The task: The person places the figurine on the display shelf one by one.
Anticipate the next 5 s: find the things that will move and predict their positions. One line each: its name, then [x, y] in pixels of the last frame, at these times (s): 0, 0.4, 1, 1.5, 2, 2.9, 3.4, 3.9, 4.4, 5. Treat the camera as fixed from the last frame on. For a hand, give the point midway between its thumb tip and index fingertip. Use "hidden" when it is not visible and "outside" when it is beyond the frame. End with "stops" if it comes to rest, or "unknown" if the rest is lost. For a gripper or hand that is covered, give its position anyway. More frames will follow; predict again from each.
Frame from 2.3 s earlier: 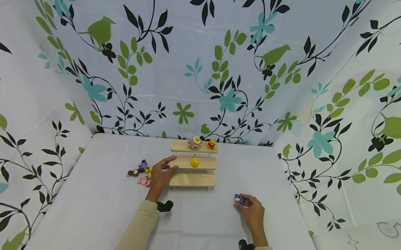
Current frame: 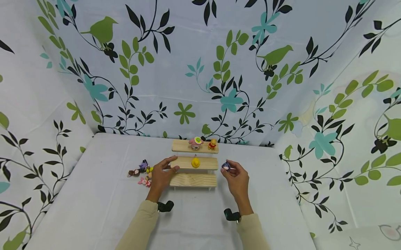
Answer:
dark blue and white figurine: [226, 166] [220, 164] [213, 163] [213, 164] [213, 163] stops
right hand: [220, 164] [214, 162] [207, 161] [207, 162] [207, 161] [206, 161] [210, 161] stops

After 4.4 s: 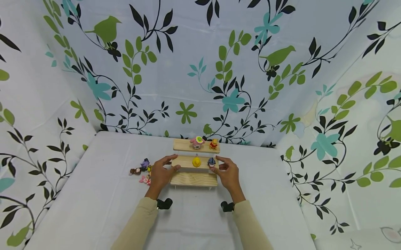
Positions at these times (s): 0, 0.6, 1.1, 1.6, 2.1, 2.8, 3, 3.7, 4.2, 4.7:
left hand: [176, 160] [170, 160] [163, 158] [156, 158] [150, 158] [138, 162] [135, 163] [129, 167] [130, 168] [134, 168]

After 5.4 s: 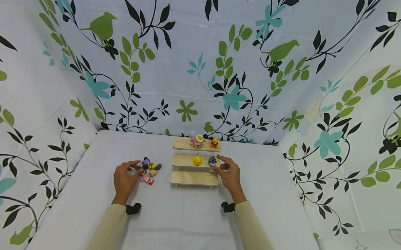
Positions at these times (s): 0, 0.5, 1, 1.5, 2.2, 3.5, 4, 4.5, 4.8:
brown figurine: [138, 167] [141, 169] [143, 169] [159, 169] [185, 174] [206, 176] [210, 176] stops
left hand: [138, 165] [140, 168] [140, 167] [158, 167] [185, 174] [206, 176] stops

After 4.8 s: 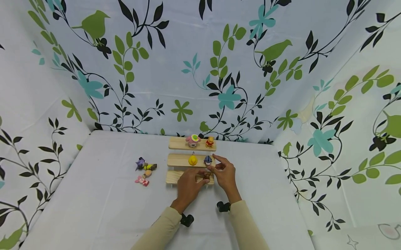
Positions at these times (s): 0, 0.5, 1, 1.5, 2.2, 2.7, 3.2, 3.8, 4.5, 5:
left hand: [204, 175] [204, 175] [199, 175] [189, 175] [172, 173] [161, 173] [147, 174] [138, 176] [143, 178] [146, 182]

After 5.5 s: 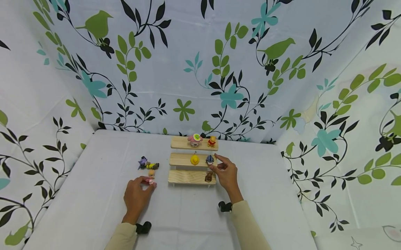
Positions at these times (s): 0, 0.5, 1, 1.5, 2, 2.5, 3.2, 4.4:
pink piglet figurine: [149, 181] [155, 176] [171, 174] [185, 173] [192, 174] [195, 176] stops
left hand: [149, 181] [156, 176] [171, 174] [185, 172] [191, 173] [194, 175] [190, 175] [155, 166]

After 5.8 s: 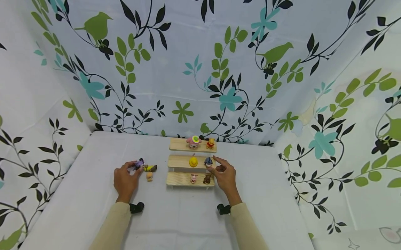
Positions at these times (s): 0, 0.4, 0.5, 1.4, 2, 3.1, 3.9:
purple figurine: [139, 164] [139, 164] [139, 164] [146, 155] [159, 149] [175, 141] [177, 142]
left hand: [136, 165] [137, 164] [137, 163] [144, 154] [155, 149] [171, 141] [174, 142]

